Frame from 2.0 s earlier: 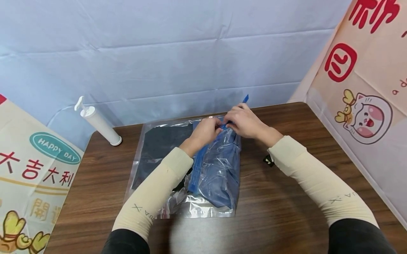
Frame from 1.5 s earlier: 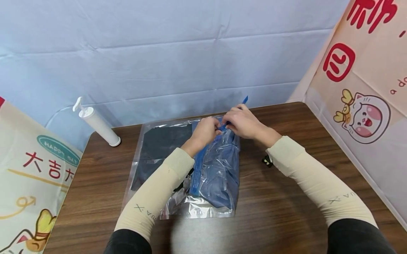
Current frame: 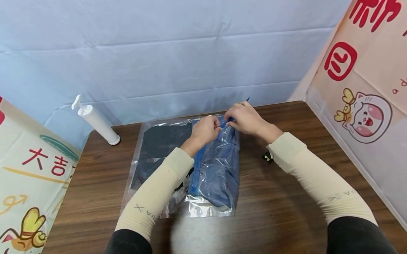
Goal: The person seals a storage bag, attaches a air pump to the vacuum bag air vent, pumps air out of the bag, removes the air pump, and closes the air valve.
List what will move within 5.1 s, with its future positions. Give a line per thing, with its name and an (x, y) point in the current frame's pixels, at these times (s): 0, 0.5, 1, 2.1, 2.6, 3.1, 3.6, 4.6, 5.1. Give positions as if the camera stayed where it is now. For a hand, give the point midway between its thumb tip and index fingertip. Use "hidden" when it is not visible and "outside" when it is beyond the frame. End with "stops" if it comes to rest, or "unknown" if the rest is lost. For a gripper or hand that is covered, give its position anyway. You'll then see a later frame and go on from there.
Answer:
clear vacuum bag with blue zipper and folded clothes: (196, 167) (198, 167) (200, 167) (201, 167) (201, 167) (203, 168) (205, 167) stops
left hand: (225, 129) (227, 127) (226, 126) (228, 123) (228, 124) (232, 122) (230, 123) (234, 120) (233, 120)
right hand: (230, 124) (232, 122) (231, 122) (234, 120) (237, 116) (236, 118) (237, 117) (240, 114) (241, 111)

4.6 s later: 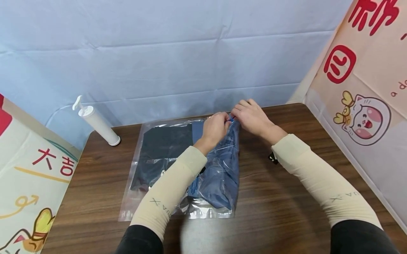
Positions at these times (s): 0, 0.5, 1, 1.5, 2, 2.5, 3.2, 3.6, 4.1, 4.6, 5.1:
clear vacuum bag with blue zipper and folded clothes: (207, 168) (207, 168) (210, 168) (211, 168) (211, 169) (213, 168) (213, 168) (213, 168) (212, 168) (213, 168) (198, 168)
right hand: (240, 116) (242, 113) (242, 113) (241, 112) (242, 113) (240, 111) (245, 109) (246, 109) (243, 113) stops

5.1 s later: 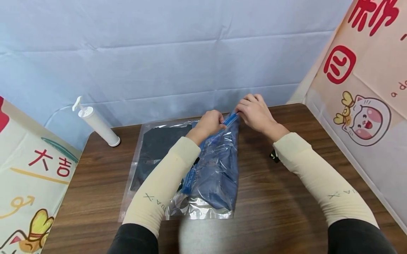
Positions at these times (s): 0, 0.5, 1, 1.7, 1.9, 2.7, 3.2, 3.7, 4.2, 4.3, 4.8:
clear vacuum bag with blue zipper and folded clothes: (198, 169) (196, 168) (193, 168) (189, 167) (189, 167) (195, 167) (205, 167) (213, 167) stops
left hand: (229, 127) (227, 126) (222, 129) (218, 127) (219, 125) (242, 118) (205, 137) (177, 154) (175, 162) (175, 166) (176, 171)
right hand: (241, 112) (239, 110) (239, 109) (240, 122) (238, 126) (250, 119) (272, 122) (288, 127) (289, 141) (282, 145) (261, 159)

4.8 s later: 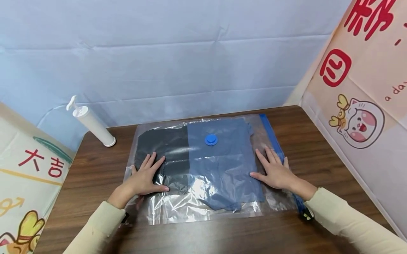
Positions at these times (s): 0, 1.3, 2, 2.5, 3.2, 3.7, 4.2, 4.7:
left hand: (172, 171) (171, 168) (176, 129) (202, 124) (208, 142) unknown
right hand: (257, 160) (255, 155) (243, 127) (220, 122) (213, 133) stops

